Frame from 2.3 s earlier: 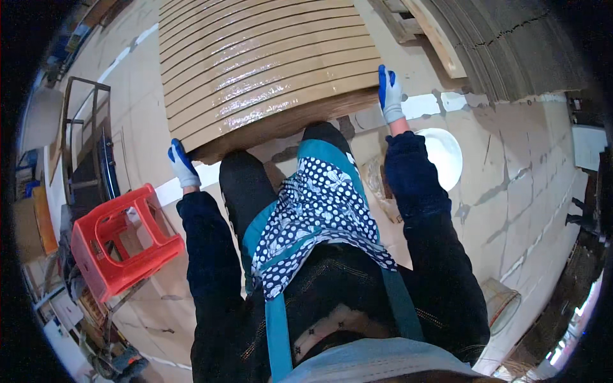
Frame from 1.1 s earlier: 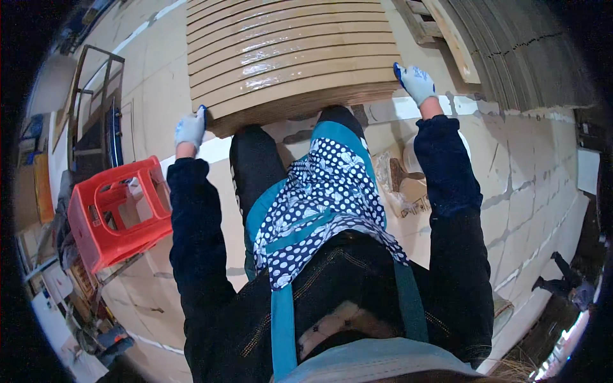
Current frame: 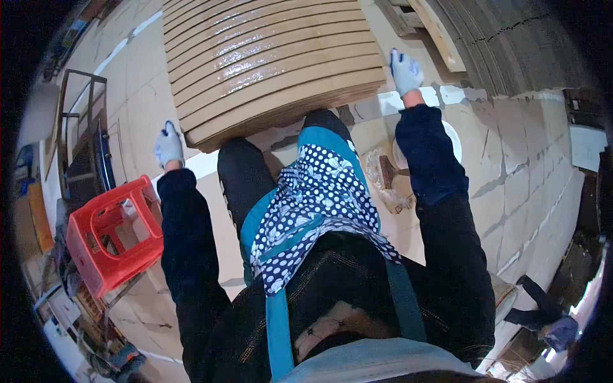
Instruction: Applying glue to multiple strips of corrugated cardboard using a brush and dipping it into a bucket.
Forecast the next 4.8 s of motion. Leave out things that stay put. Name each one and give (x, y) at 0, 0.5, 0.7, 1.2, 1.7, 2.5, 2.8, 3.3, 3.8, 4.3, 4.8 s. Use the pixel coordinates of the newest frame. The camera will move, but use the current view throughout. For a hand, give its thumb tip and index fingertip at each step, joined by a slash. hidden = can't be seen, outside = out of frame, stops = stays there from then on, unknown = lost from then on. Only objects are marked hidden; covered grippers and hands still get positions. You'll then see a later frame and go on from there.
fanned stack of corrugated cardboard sheets: (271, 56) (272, 45) (266, 53) (269, 59) (267, 57) (271, 54) (263, 50) (255, 51) (264, 54) (268, 57) (267, 59)
left hand: (172, 123)/(177, 133) (174, 122)/(181, 130) (174, 127)/(175, 126) (180, 118)/(184, 128) (178, 104)/(187, 108) (180, 110)/(185, 113) (177, 99)/(181, 101) (165, 108)/(169, 107) (175, 104)/(178, 104) (194, 132)/(186, 141) (172, 131)/(179, 129)
right hand: (386, 54)/(390, 64) (387, 53)/(383, 65) (385, 59)/(383, 64) (380, 53)/(382, 64) (363, 44)/(373, 45) (377, 43)/(385, 40) (361, 37)/(375, 32) (355, 37)/(369, 29) (365, 42)/(378, 34) (376, 64)/(386, 67) (383, 56)/(381, 60)

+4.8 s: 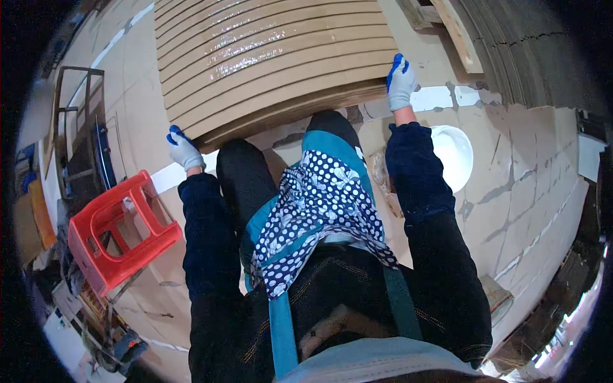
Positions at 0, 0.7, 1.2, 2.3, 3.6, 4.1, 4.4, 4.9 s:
fanned stack of corrugated cardboard sheets: (271, 54) (271, 57) (277, 44) (276, 52) (276, 47) (264, 48) (258, 49) (274, 44)
left hand: (169, 131)/(178, 128) (169, 132)/(175, 143) (167, 121)/(181, 121) (181, 101)/(190, 111) (188, 97)/(192, 109) (181, 113)/(188, 116) (176, 117)/(183, 119) (171, 116)/(171, 120)
right hand: (399, 55)/(396, 59) (398, 59)/(405, 58) (397, 65)/(401, 64) (389, 42)/(396, 48) (390, 104)/(402, 94) (378, 44)/(391, 42) (374, 44)/(386, 42) (370, 161)/(379, 147)

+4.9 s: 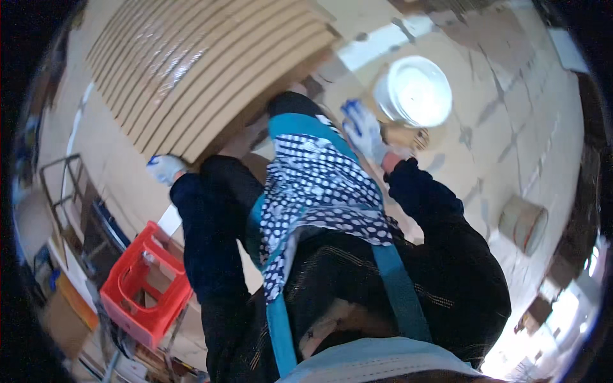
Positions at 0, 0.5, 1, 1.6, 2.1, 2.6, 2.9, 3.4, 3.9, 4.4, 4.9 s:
wide wooden glue brush: hidden (387, 130) (447, 98) (430, 96) (455, 102) (437, 100) (438, 98) (442, 96) (456, 102) (453, 94) (216, 78)
left hand: (153, 159)/(155, 163) (159, 151)/(162, 155) (158, 150)/(162, 153) (160, 147)/(165, 150) (157, 152)/(159, 155) (159, 149)/(164, 151) (155, 152)/(158, 156) (150, 142)/(154, 149) (150, 136)/(155, 147) (154, 135)/(159, 145) (154, 138)/(159, 149)
right hand: (347, 125)/(349, 108) (396, 120)/(386, 117) (457, 108)/(451, 100) (436, 93)/(432, 94) (468, 112)/(457, 115) (445, 105)/(444, 96) (424, 114)/(423, 102) (434, 113)/(433, 100) (475, 116)/(468, 109) (470, 98)/(458, 90) (252, 21)/(245, 36)

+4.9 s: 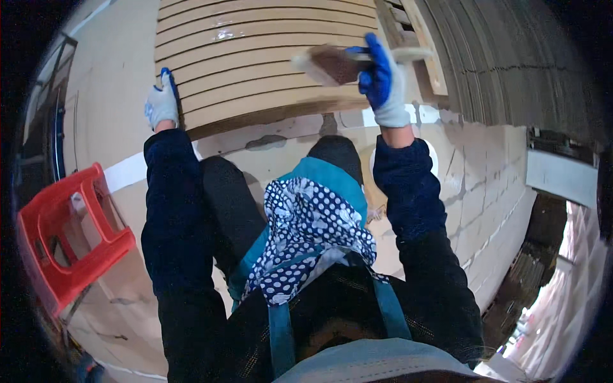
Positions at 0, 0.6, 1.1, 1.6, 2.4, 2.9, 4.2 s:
wide wooden glue brush: (343, 64) (305, 81) (296, 93) (271, 74) (321, 26) (325, 52) (340, 37)
left hand: (168, 71)/(159, 87) (176, 69)/(171, 87) (177, 69)/(171, 88) (179, 70)/(171, 86) (181, 69)/(174, 85) (173, 72)/(168, 83) (155, 86)/(149, 99)
right hand: (383, 46)/(360, 48) (299, 56)/(307, 64) (284, 65)/(294, 74) (263, 43)/(275, 48) (323, 10)/(324, 16) (327, 29)/(326, 37) (375, 36)/(362, 31)

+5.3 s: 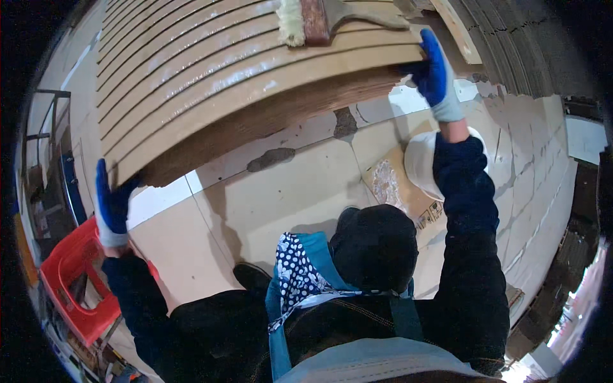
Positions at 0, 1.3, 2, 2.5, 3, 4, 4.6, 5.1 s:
fanned stack of corrugated cardboard sheets: (244, 57) (233, 58) (237, 58) (237, 56) (236, 58) (239, 54) (238, 48) (233, 49)
wide wooden glue brush: (324, 19) (324, 19) (324, 19) (324, 19) (324, 19) (324, 19) (288, 10) (265, 55)
left hand: (109, 171)/(119, 160) (123, 138)/(127, 136) (119, 136)/(121, 137) (121, 139)/(118, 127) (123, 137)/(116, 123) (107, 120)/(104, 120) (116, 104)/(122, 109) (112, 108)/(118, 113)
right hand: (419, 55)/(421, 36) (389, 33)/(388, 32) (385, 29)/(387, 34) (381, 24)/(379, 14) (371, 24)/(377, 17) (374, 29)/(377, 21) (370, 7)/outside (361, 52)/(349, 39)

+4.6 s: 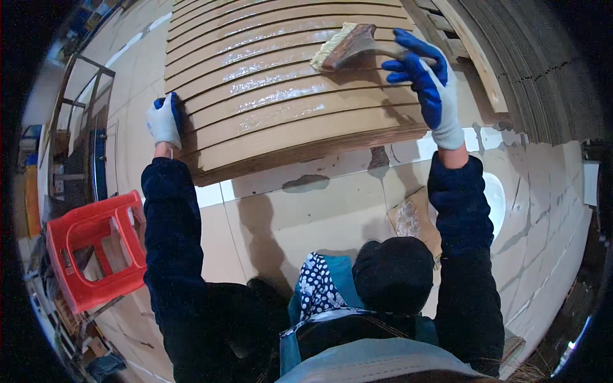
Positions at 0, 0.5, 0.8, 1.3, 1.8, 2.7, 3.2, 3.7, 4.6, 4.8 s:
fanned stack of corrugated cardboard sheets: (292, 71) (288, 71) (295, 66) (290, 69) (288, 63) (291, 63) (288, 64) (294, 67) (278, 62) (278, 62)
wide wooden glue brush: (354, 48) (328, 84) (328, 84) (328, 84) (328, 84) (328, 84) (328, 84) (328, 84) (327, 75) (329, 37)
left hand: (172, 94)/(176, 100) (166, 96)/(170, 103) (176, 93)/(175, 101) (164, 93)/(165, 93) (171, 80)/(171, 80) (164, 75)/(164, 80) (166, 64)/(171, 68) (174, 61)/(172, 70) (190, 69)/(168, 67) (183, 78)/(162, 76)
right hand: (423, 58)/(410, 44) (410, 96)/(401, 82) (415, 42)/(420, 42) (410, 42)/(415, 44) (406, 34)/(407, 35) (406, 30)/(413, 32) (400, 16)/(407, 20) (405, 17)/(414, 22) (345, 76)/(341, 59) (329, 28)/(324, 24)

